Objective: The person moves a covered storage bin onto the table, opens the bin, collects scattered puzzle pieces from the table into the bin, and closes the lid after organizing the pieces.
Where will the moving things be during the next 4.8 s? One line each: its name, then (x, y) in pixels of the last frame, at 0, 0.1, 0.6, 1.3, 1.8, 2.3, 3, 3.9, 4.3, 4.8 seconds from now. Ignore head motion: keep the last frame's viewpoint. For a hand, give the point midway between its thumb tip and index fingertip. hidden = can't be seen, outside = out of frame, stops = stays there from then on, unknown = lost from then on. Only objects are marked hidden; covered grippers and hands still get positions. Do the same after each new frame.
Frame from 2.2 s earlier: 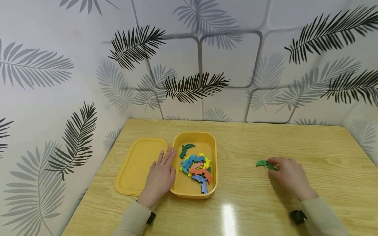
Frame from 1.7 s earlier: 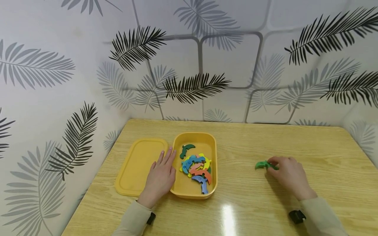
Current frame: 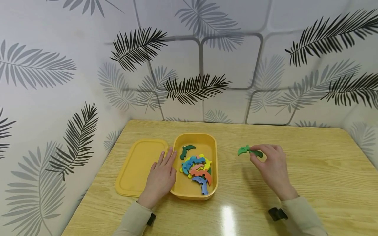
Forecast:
green curved puzzle piece: (249, 150) (247, 150) (241, 148) (226, 145) (216, 146) (205, 150) (196, 159) stops
right hand: (246, 150) (245, 149) (239, 148) (226, 145) (216, 146) (205, 148) (197, 153) (207, 158) (209, 159) (209, 163)

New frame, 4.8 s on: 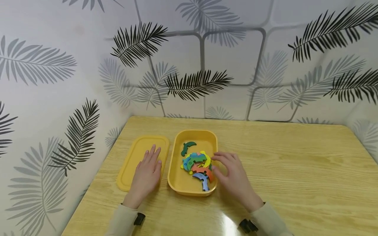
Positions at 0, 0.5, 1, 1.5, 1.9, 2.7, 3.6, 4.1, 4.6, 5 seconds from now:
left hand: (164, 151) (145, 155) (140, 159) (139, 162) (138, 162) (136, 166) (130, 163) (123, 166) (123, 168) (120, 167)
right hand: (210, 160) (190, 171) (164, 175) (143, 180) (138, 180) (152, 175) (153, 174) (159, 174) stops

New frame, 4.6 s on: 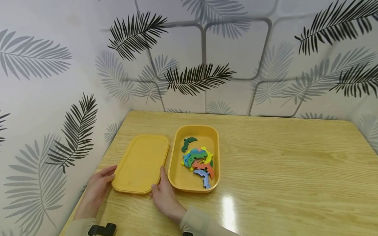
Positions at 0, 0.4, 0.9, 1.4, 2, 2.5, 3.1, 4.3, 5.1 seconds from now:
yellow plastic bin lid: (142, 163) (139, 165) (135, 163) (136, 159) (147, 153) (157, 150) (173, 147) (192, 150) (195, 154)
left hand: (123, 165) (120, 164) (113, 163) (115, 159) (125, 157) (135, 156) (152, 154) (174, 165) (179, 168)
right hand: (162, 170) (161, 171) (155, 171) (155, 167) (167, 160) (179, 158) (194, 157) (213, 160) (216, 162)

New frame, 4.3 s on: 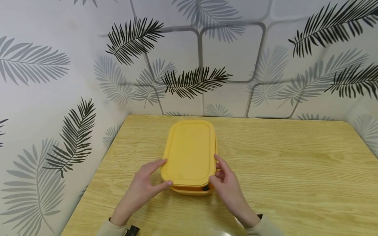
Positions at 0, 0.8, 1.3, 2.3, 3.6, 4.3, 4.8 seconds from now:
yellow plastic bin lid: (190, 152) (193, 156) (192, 157) stops
left hand: (173, 168) (177, 170) (178, 172) (179, 177) (187, 163) (185, 160) (187, 140)
right hand: (211, 162) (214, 164) (208, 169) (208, 177) (205, 169) (205, 162) (205, 145)

